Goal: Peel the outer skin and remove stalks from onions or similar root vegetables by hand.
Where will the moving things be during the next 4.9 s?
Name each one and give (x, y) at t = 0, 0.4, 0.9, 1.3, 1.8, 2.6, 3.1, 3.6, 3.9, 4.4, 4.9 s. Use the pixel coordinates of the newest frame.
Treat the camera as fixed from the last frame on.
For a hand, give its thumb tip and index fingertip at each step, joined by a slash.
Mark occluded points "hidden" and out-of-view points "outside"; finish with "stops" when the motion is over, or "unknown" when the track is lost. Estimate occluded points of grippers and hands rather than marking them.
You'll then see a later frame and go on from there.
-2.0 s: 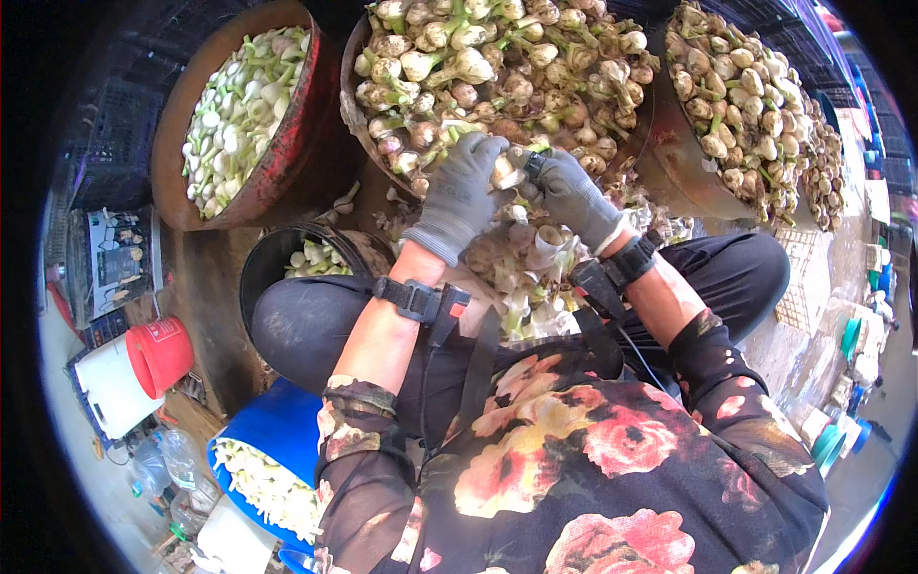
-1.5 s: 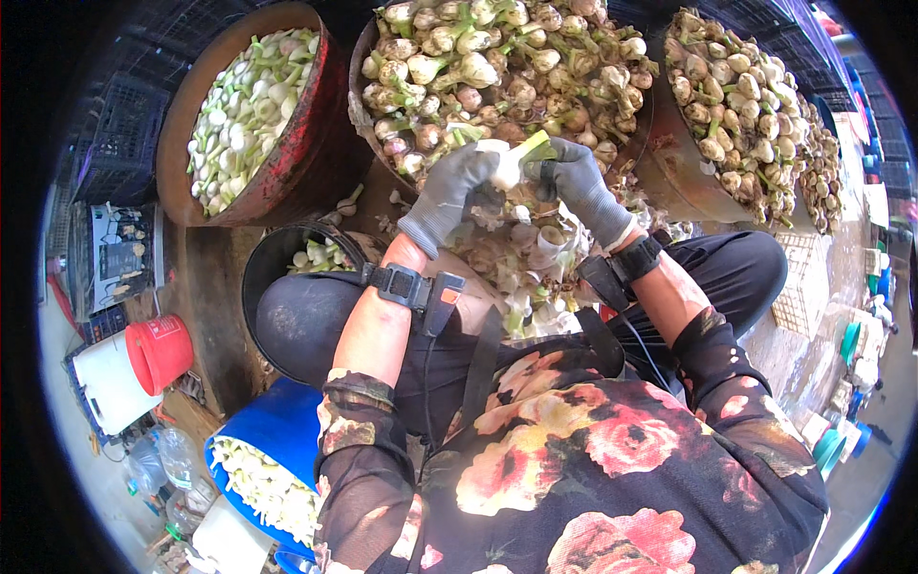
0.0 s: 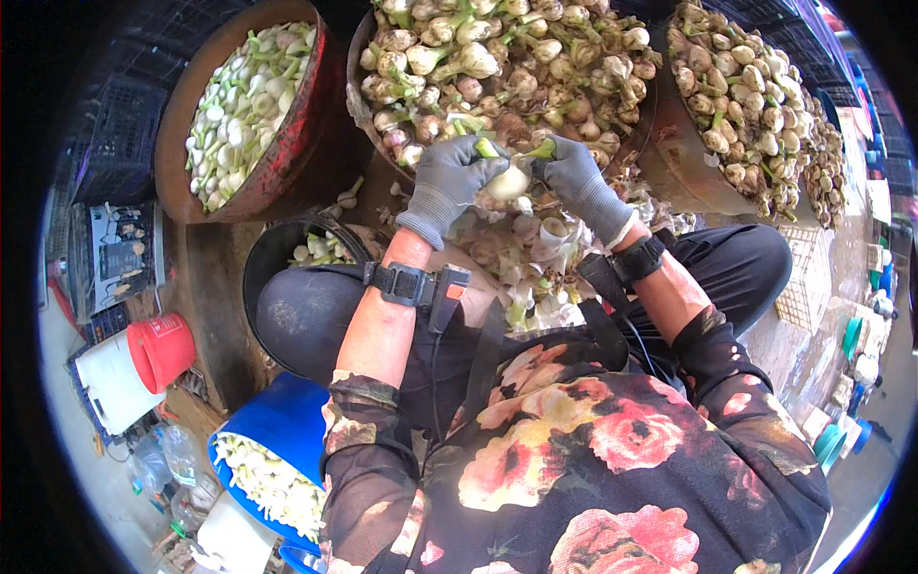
garlic bulb with green stalk: hidden hidden hidden hidden hidden (475, 189) (464, 154) (484, 154) (470, 144) (460, 145) (468, 157)
left hand: (502, 164)/(502, 158) (503, 170)/(505, 158) (495, 156)/(496, 148) (494, 157)/(501, 144) (297, 178)/(280, 159) (411, 165)/(397, 145) (487, 162)/(462, 144) (503, 175)/(474, 133) (490, 150)/(475, 136) (443, 123)/(466, 145) (480, 150)/(468, 145)
right hand: (516, 163)/(521, 158) (529, 170)/(532, 164) (534, 168)/(541, 139) (548, 171)/(560, 148) (542, 171)/(533, 161) (480, 178)/(463, 174) (498, 137)/(496, 126) (504, 140)/(503, 142) (513, 147)/(502, 142) (507, 168)/(502, 157) (529, 169)/(530, 166)

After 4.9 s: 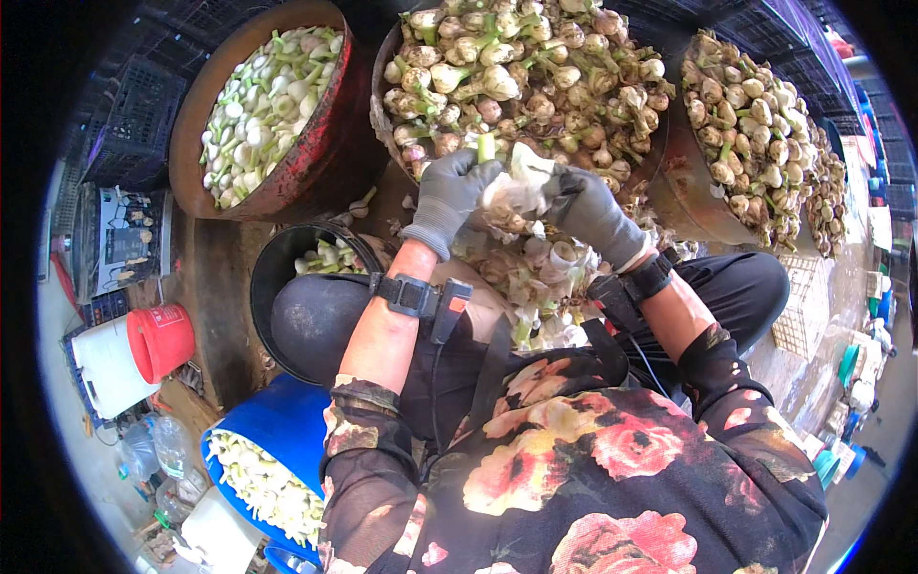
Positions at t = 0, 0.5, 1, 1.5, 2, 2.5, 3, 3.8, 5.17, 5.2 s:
garlic bulb with green stalk: (488, 179) (449, 147) (482, 161) (490, 178) (495, 180) (489, 183) (496, 188) hidden hidden hidden
left hand: (500, 173)/(488, 167) (416, 137)/(427, 133) (464, 142)/(460, 145) (485, 156)/(470, 159) (492, 164)/(467, 168) (484, 155)/(469, 169) (487, 155)/(473, 174) (361, 116)/(383, 119) (397, 116)/(416, 104) (399, 116)/(417, 104)
right hand: (546, 195)/(547, 191) (576, 217)/(577, 221) (504, 196)/(520, 193) (506, 177)/(510, 197) (518, 178)/(513, 189) (496, 200)/(507, 220) (525, 184)/(515, 192) (502, 311)/(480, 287) (460, 419)/(430, 409) (456, 426)/(426, 417)

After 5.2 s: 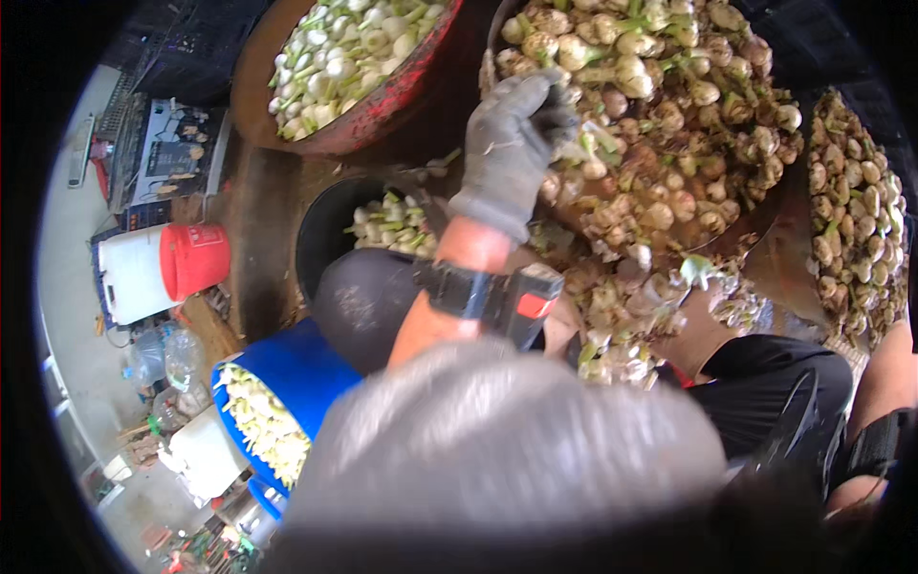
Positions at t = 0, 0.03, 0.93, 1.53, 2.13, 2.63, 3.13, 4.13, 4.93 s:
left hand: (531, 82)/(555, 75) (533, 83)/(555, 75) (545, 88)/(558, 82) (533, 94)/(553, 89) (558, 86)/(573, 87) (572, 101)/(586, 102) (601, 111)/(610, 117) (652, 205)/(641, 142) (628, 160)/(631, 164)
right hand: (542, 510)/(508, 491) (534, 517)/(500, 497) (515, 541)/(481, 526) (494, 516)/(457, 498) (641, 224)/(612, 197) (640, 198)/(628, 191) (651, 233)/(649, 232) (695, 176)/(675, 173) (650, 192)/(647, 174)

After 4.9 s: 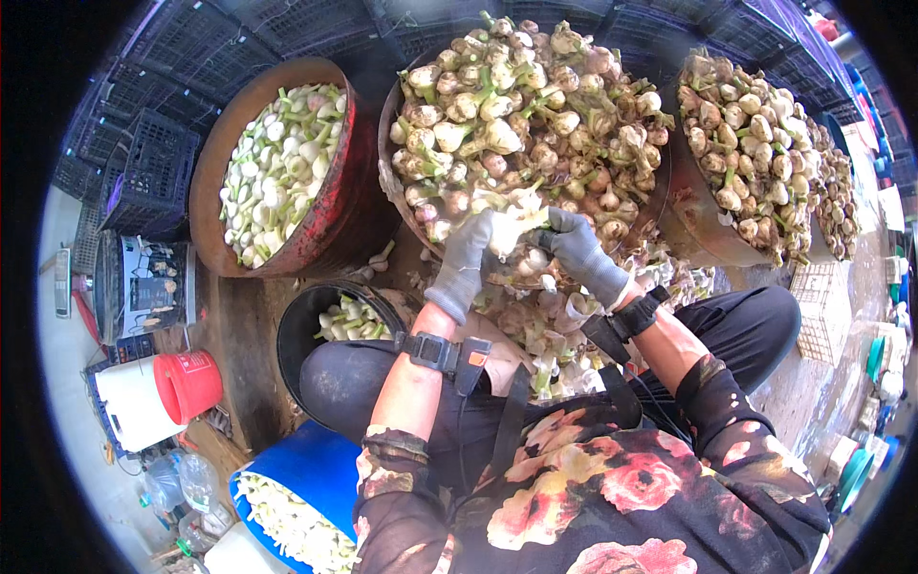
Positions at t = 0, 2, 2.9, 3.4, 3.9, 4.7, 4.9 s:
garlic bulb with green stalk: (503, 230) (471, 223) (507, 253) (494, 244) (466, 221) (468, 233) (474, 245)
left hand: (491, 218)/(504, 216) (446, 213)/(451, 211) (493, 238)/(493, 234) (476, 232)/(482, 223) (445, 228)/(464, 214) (469, 239)/(480, 221) (480, 243)/(493, 229)
right hand: (527, 231)/(520, 219) (586, 295)/(575, 285) (536, 239)/(531, 237) (540, 243)/(530, 244) (529, 245)/(527, 235) (517, 230)/(513, 216) (495, 246)/(493, 222)

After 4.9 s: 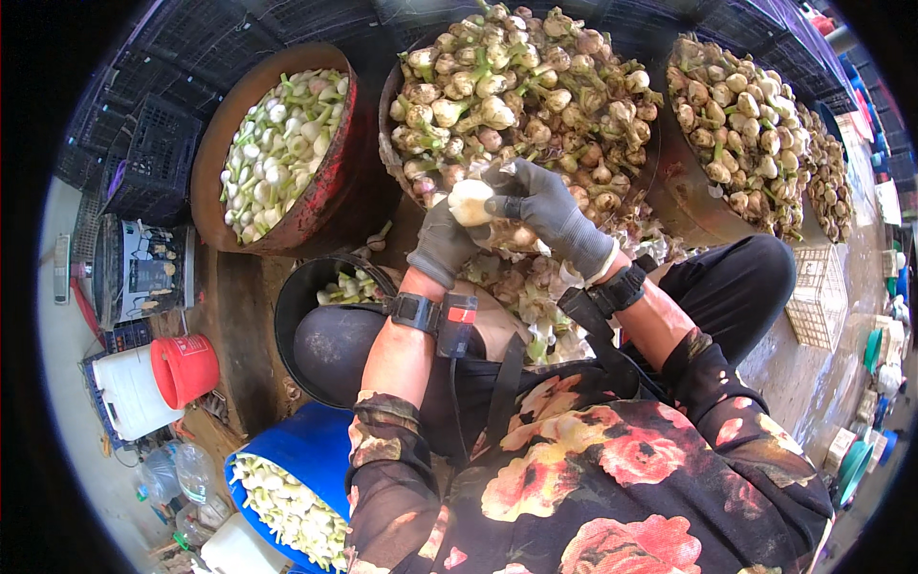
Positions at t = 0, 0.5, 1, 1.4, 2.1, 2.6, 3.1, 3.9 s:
garlic bulb with green stalk: (470, 202) (472, 204) (479, 192) (415, 215) hidden hidden hidden hidden
garlic bulb with green stalk: hidden hidden hidden hidden hidden hidden (520, 195) (535, 212)
left hand: (477, 202)/(489, 190) (485, 215)/(485, 190) (462, 189)/(465, 181) (383, 197)/(389, 199) (449, 205)/(435, 186) (499, 200)/(488, 183) (535, 196)/(523, 190) (556, 232)/(536, 190)
right hand: (490, 200)/(488, 180) (487, 208)/(496, 195) (502, 199)/(513, 191) (516, 252)/(508, 238) (635, 246)/(637, 237) (575, 207)/(578, 200) (541, 199)/(529, 174) (555, 188)/(555, 199)

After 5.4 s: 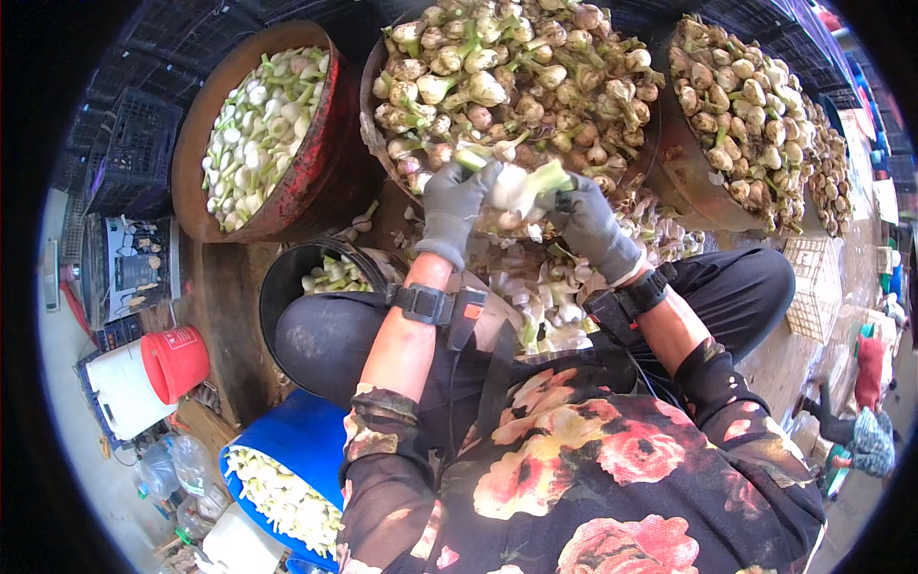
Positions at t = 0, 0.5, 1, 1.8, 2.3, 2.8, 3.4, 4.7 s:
garlic bulb with green stalk: (505, 187) (497, 185) (530, 215) (466, 159) hidden hidden hidden hidden
left hand: (491, 160)/(490, 164) (479, 170)/(477, 174) (523, 205)/(521, 201) (420, 157)/(429, 151) (367, 128)/(391, 116) (520, 209)/(508, 168) (530, 198)/(518, 175) (472, 167)/(486, 161)
right hand: (548, 205)/(541, 192) (554, 223)/(555, 208) (556, 204)/(562, 198) (546, 189)/(534, 188) (515, 205)/(509, 202) (543, 174)/(534, 172) (536, 183)/(533, 182) (571, 206)/(570, 196)

